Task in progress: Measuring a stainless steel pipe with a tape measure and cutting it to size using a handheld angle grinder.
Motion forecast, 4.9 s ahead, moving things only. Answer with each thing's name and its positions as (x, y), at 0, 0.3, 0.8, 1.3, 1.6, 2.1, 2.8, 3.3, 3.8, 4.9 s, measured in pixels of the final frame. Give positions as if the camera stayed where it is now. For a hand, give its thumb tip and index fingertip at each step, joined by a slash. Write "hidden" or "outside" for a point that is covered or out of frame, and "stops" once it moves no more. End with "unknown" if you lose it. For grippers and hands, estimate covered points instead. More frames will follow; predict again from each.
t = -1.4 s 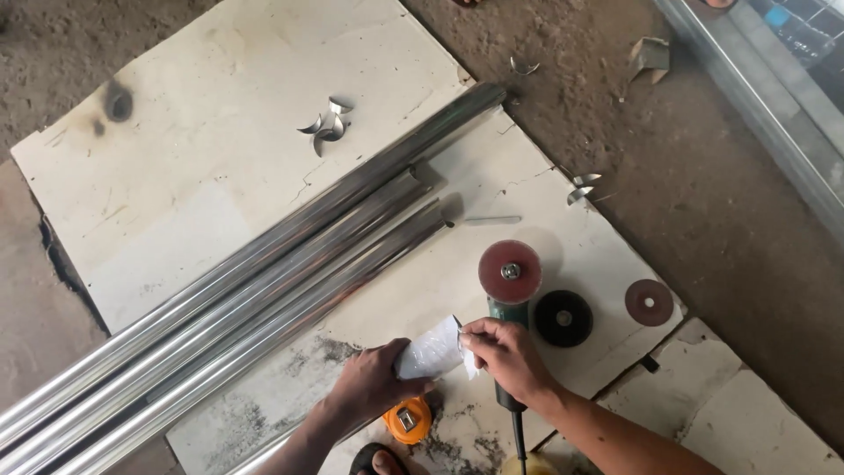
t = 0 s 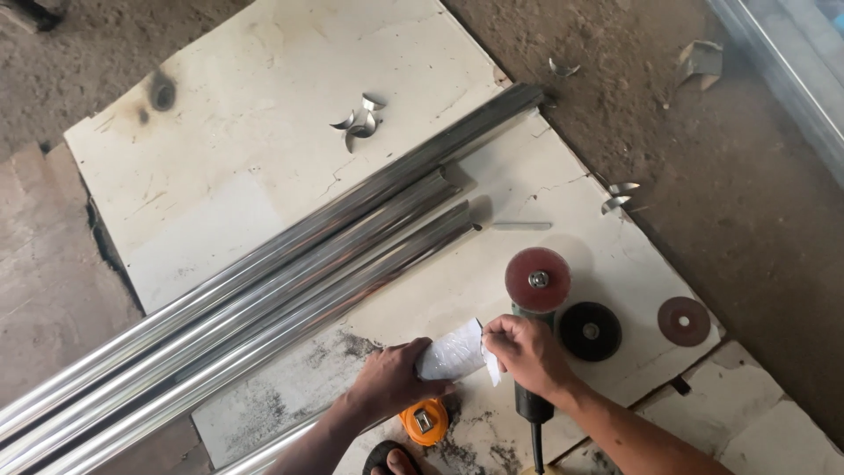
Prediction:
steel pipe with white paper-wrapped end: (353, 406) (343, 408) (341, 405) (328, 412) (332, 412) (329, 414) (332, 424) (327, 429) (353, 418) (340, 418)
white paper scrap: (492, 365) (486, 361) (485, 361) (487, 359) (489, 359) (488, 360) (501, 370) (503, 370) (506, 377) (530, 348)
left hand: (450, 390)/(434, 355) (449, 387)/(431, 352) (448, 384)/(428, 350) (448, 384)/(428, 356) (446, 387)/(431, 360) (443, 389)/(437, 365) (444, 386)/(439, 366) (442, 380)/(439, 371) (440, 378)/(437, 378) (428, 375)/(433, 382)
right hand: (487, 338)/(484, 350) (486, 339)/(483, 344) (481, 348)/(481, 349) (482, 361)/(479, 344) (481, 359)/(479, 355) (479, 365)/(479, 359) (495, 366)/(491, 367) (496, 371)/(494, 369) (497, 365)/(488, 369) (503, 364)/(503, 360)

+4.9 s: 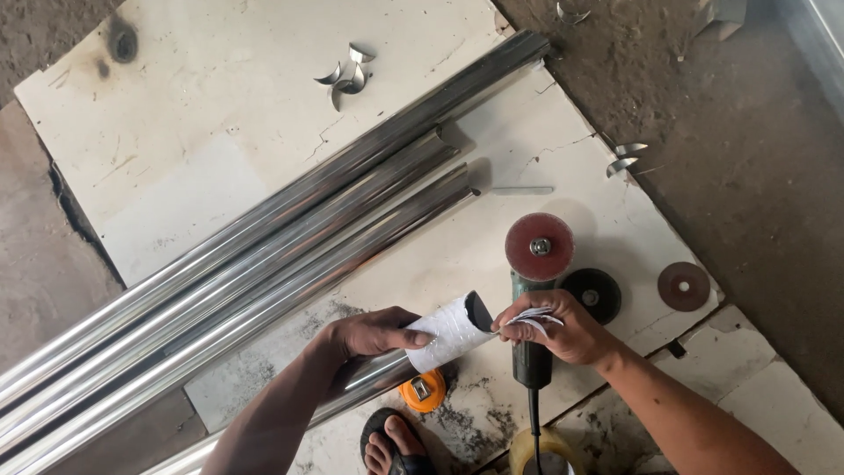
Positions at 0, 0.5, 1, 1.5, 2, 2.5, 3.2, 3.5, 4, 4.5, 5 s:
steel pipe with white paper-wrapped end: (336, 392) (351, 385) (347, 365) (341, 366) (341, 376) (341, 376) (341, 376) (282, 415) (274, 417) (276, 417) (267, 454)
green angle grinder with red disc: (534, 293) (534, 293) (543, 301) (542, 301) (562, 301) (613, 305) (629, 288) (615, 289) (615, 304) (686, 280) (663, 263)
white paper scrap: (531, 318) (556, 355) (552, 385) stops
left hand: (427, 346)/(431, 353) (431, 357)/(431, 338) (443, 339)/(419, 302) (441, 334)/(410, 292) (551, 420)/(523, 332) (549, 411)/(538, 340) (417, 353)/(394, 292) (422, 355)/(412, 308) (411, 352)/(407, 299) (312, 438)/(269, 347) outside/(326, 346)
right hand: (504, 335)/(504, 330) (568, 378)/(560, 365) (524, 311)/(551, 290) (510, 314)/(533, 302) (551, 304)/(552, 295) (570, 324)/(563, 299) (568, 318)/(571, 285) (596, 320)/(585, 293) (621, 316)/(617, 285) (646, 302)/(656, 292) (623, 286)/(621, 277)

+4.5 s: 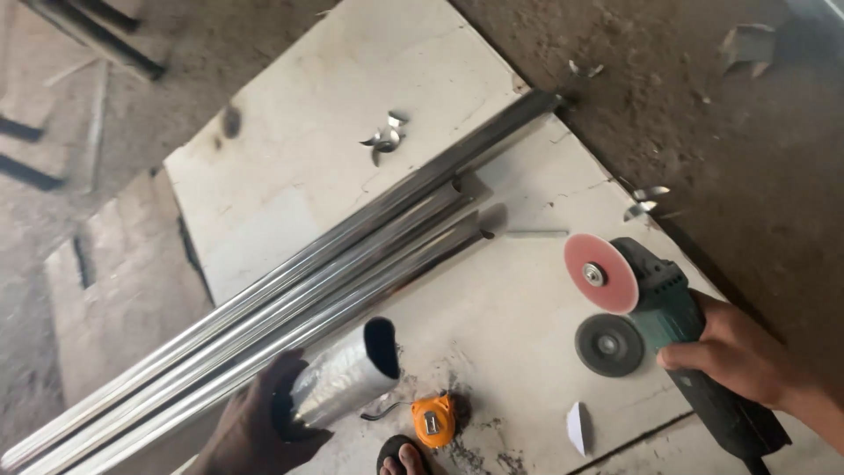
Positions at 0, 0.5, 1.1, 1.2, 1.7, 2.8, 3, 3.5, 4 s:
steel pipe with white paper-wrapped end: (293, 409) (267, 424) (252, 443) (256, 439) (272, 430) (275, 425) (275, 424) (270, 427) (265, 429)
green angle grinder with red disc: (670, 330) (645, 313) (614, 342) (597, 346) (536, 355) (533, 352) (532, 350) (530, 348) (524, 344)
left hand: (325, 437)/(300, 354) (283, 453)/(334, 355) (412, 391)/(423, 338) (420, 387)/(432, 336) (430, 378)/(440, 329) stops
right hand: (659, 355)/(673, 345) (635, 336)/(636, 327) (610, 362)/(597, 322) (601, 371)/(589, 332) (554, 381)/(562, 354) (553, 378)/(562, 353) (554, 377)/(560, 351) (551, 374)/(554, 347) (547, 372)/(552, 349)

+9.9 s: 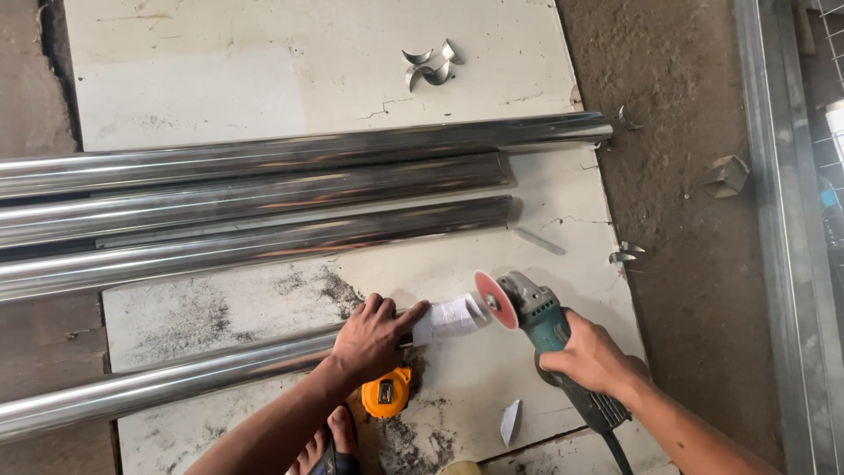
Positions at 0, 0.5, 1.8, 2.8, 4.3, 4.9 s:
steel pipe with white paper-wrapped end: (243, 364) (237, 352) (231, 354) (234, 354) (237, 357) (300, 327)
left hand: (397, 345)/(426, 302) (400, 329)/(414, 285) (411, 329)/(425, 286) (410, 329)/(424, 286) (420, 340)/(418, 277) (419, 314)/(418, 266)

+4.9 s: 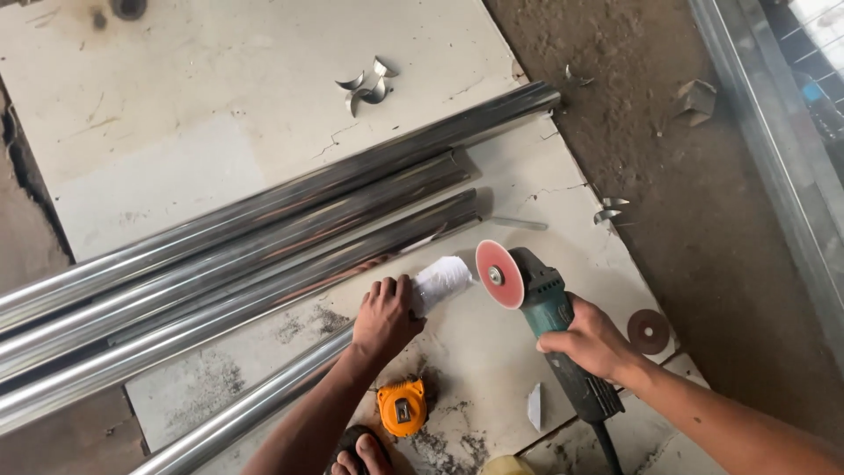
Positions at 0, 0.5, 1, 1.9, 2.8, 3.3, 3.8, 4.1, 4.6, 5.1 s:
steel pipe with white paper-wrapped end: (306, 369) (307, 371) (309, 370) (310, 368) (337, 351) (338, 352) (331, 354) stops
right hand: (541, 347)/(545, 325) (527, 336)/(538, 323) (527, 338)/(539, 324) (524, 334)/(537, 321) (531, 336)/(541, 324) (535, 335)/(541, 323) (531, 332)/(538, 320) (529, 333)/(537, 321) (530, 339)/(536, 329) (527, 341)/(535, 329)

